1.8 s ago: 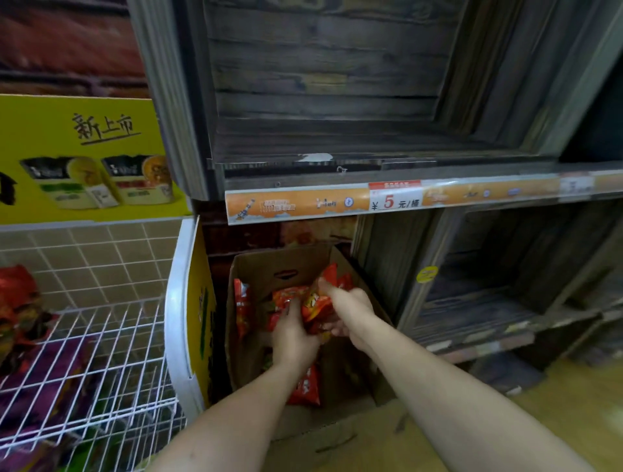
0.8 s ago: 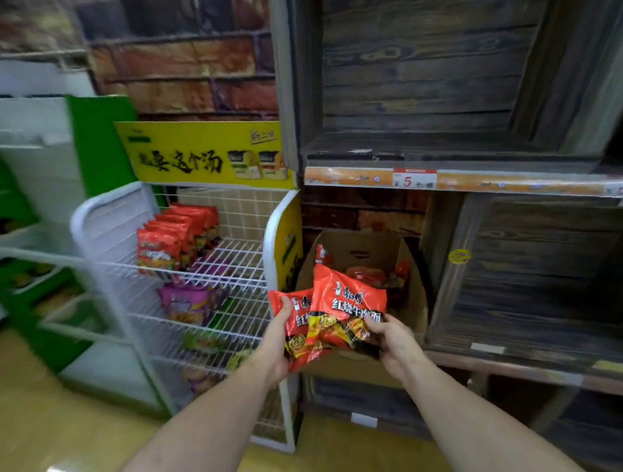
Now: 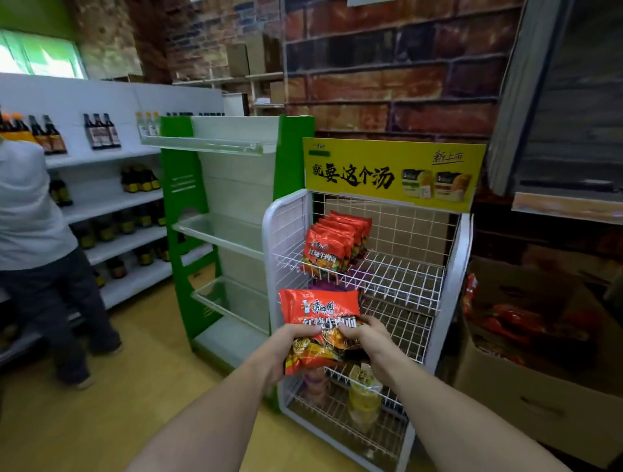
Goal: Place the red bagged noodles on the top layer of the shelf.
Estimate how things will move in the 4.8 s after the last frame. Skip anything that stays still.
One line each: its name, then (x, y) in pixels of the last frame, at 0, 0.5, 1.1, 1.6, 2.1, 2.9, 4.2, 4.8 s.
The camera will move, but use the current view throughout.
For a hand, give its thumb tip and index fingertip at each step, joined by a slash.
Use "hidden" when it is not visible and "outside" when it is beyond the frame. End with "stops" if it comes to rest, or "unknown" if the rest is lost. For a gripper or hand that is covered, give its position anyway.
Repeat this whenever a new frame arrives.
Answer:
pair of red noodle packets: (320, 327) (367, 269) (402, 239) stops
red noodle packet: (498, 352) (498, 352) (498, 352) (498, 352) (498, 352) (498, 352) (498, 352) (517, 353)
left hand: (327, 335)/(320, 334) (364, 274)/(346, 263) (393, 246)/(385, 231) (395, 250)/(385, 236) (396, 242)/(372, 221) (384, 248)/(372, 230) (532, 318)/(504, 291) (510, 355)/(490, 333)
right hand: (335, 327)/(350, 317) (376, 277)/(392, 264) (406, 247)/(416, 239) (402, 246)/(416, 245) (400, 244)/(432, 244) (382, 264)/(409, 246) (569, 344)/(610, 331) (523, 347)/(537, 344)

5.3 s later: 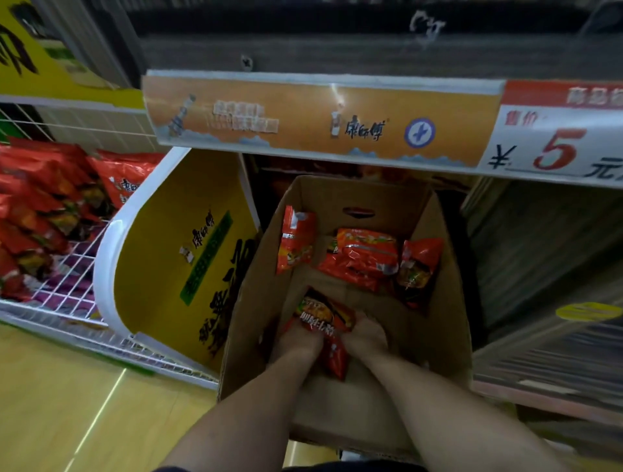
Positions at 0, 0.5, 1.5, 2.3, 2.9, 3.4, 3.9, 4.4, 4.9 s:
red noodle packet: (321, 326) (331, 344) (316, 324) (318, 313) (300, 317) (275, 356) outside outside outside
red noodle packet: (418, 269) (418, 269) (417, 256) (420, 257) (366, 308) (350, 389) outside outside outside
left hand: (324, 321)/(308, 322) (317, 317)/(313, 307) (320, 325)/(301, 313) (325, 317)/(309, 303) (294, 301)/(319, 310) outside/(295, 400) outside outside outside
right hand: (330, 328)/(348, 313) (331, 341)/(348, 344) (390, 265)/(424, 286) (424, 285)/(443, 277) (398, 367)/(401, 349) outside/(428, 423) outside outside outside

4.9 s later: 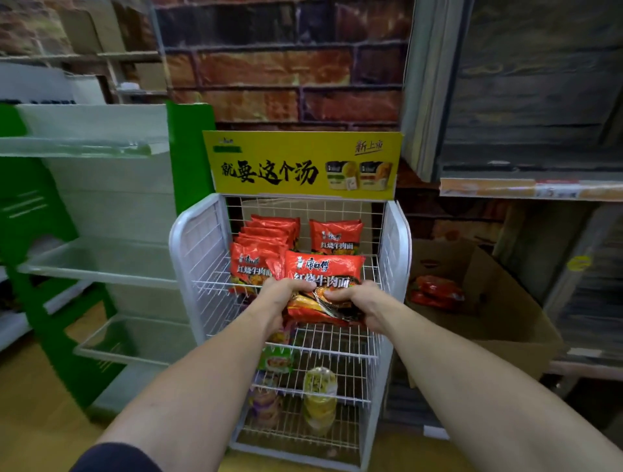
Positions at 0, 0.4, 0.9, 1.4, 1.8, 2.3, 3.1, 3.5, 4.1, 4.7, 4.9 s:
red noodle packet: (305, 269) (297, 238) (334, 246) (331, 246) (331, 235) stops
red noodle packet: (323, 287) (333, 255) (340, 262) (338, 265) (337, 254) stops
left hand: (320, 288)/(296, 282) (326, 258)/(312, 241) (334, 266)/(317, 245) (332, 266)/(300, 239) (329, 260)/(297, 231) (341, 326)/(314, 290) (528, 357)/(493, 319) (486, 300)/(459, 274) (455, 283)/(431, 273) (448, 277)/(425, 282) (445, 287)/(431, 286)
right hand: (321, 296)/(339, 291) (332, 263)/(344, 247) (335, 262)/(351, 254) (336, 265)/(368, 251) (325, 266)/(359, 244) (349, 352)/(381, 311) (534, 374)/(559, 338) (500, 314)/(521, 288) (462, 289)/(474, 287) (450, 283)/(454, 290) (450, 285)/(453, 293)

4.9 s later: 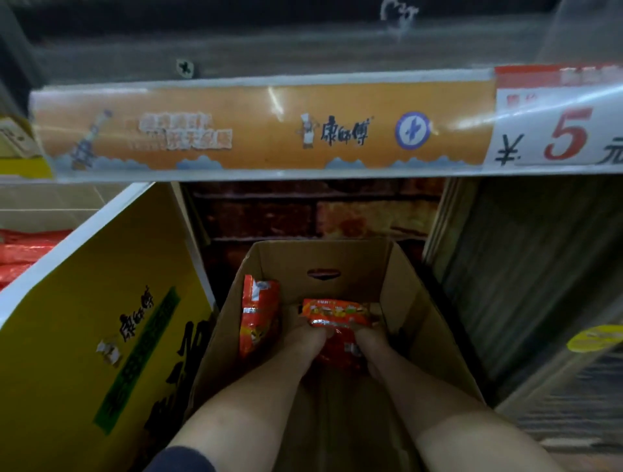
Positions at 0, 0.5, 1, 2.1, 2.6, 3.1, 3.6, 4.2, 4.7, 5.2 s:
pair of red noodle packets: (337, 329) (342, 380) outside hidden hidden hidden hidden hidden outside outside
left hand: (336, 327)/(319, 319) (330, 390)/(304, 359) outside unknown
right hand: (348, 317)/(358, 325) (341, 374)/(369, 371) outside unknown

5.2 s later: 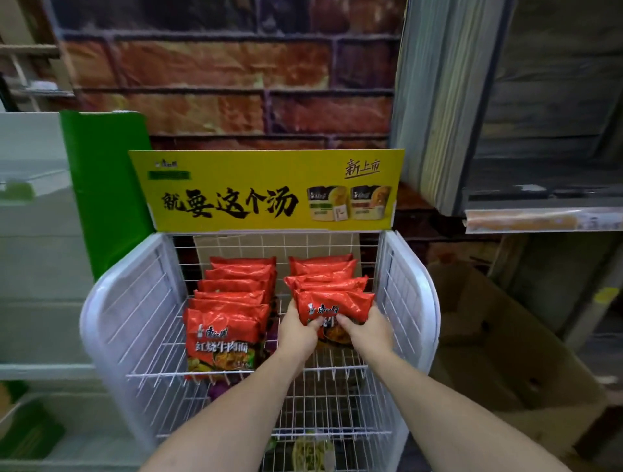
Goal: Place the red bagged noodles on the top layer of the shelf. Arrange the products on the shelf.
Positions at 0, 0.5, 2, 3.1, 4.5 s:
red noodle packet: (399, 313) (399, 313) (399, 313) (399, 313) (444, 325)
left hand: (322, 316)/(306, 294) (325, 324)/(307, 295) outside/(566, 465) (476, 343)/(444, 321) (428, 308)/(437, 315)
right hand: (336, 315)/(352, 303) (323, 329)/(355, 301) outside (494, 350)/(501, 323) (445, 311)/(438, 309)

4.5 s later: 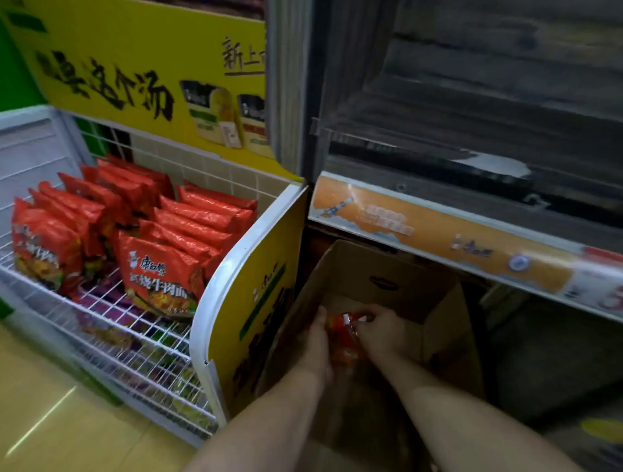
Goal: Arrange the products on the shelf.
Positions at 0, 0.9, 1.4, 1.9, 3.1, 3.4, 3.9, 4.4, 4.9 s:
red noodle packet: (346, 338) (377, 414) outside outside (109, 284) (144, 292) stops
left hand: (329, 308)/(341, 322) (378, 407)/(350, 354) outside outside (85, 290)/(73, 252) (120, 298)/(123, 262) (125, 305)/(130, 263) (125, 307)/(130, 265) (78, 213)/(119, 218)
right hand: (356, 322)/(355, 314) (414, 400)/(423, 405) outside outside (120, 297)/(148, 290) (148, 306)/(180, 300) (149, 309)/(186, 306) (151, 313)/(186, 308) (177, 269)/(206, 272)

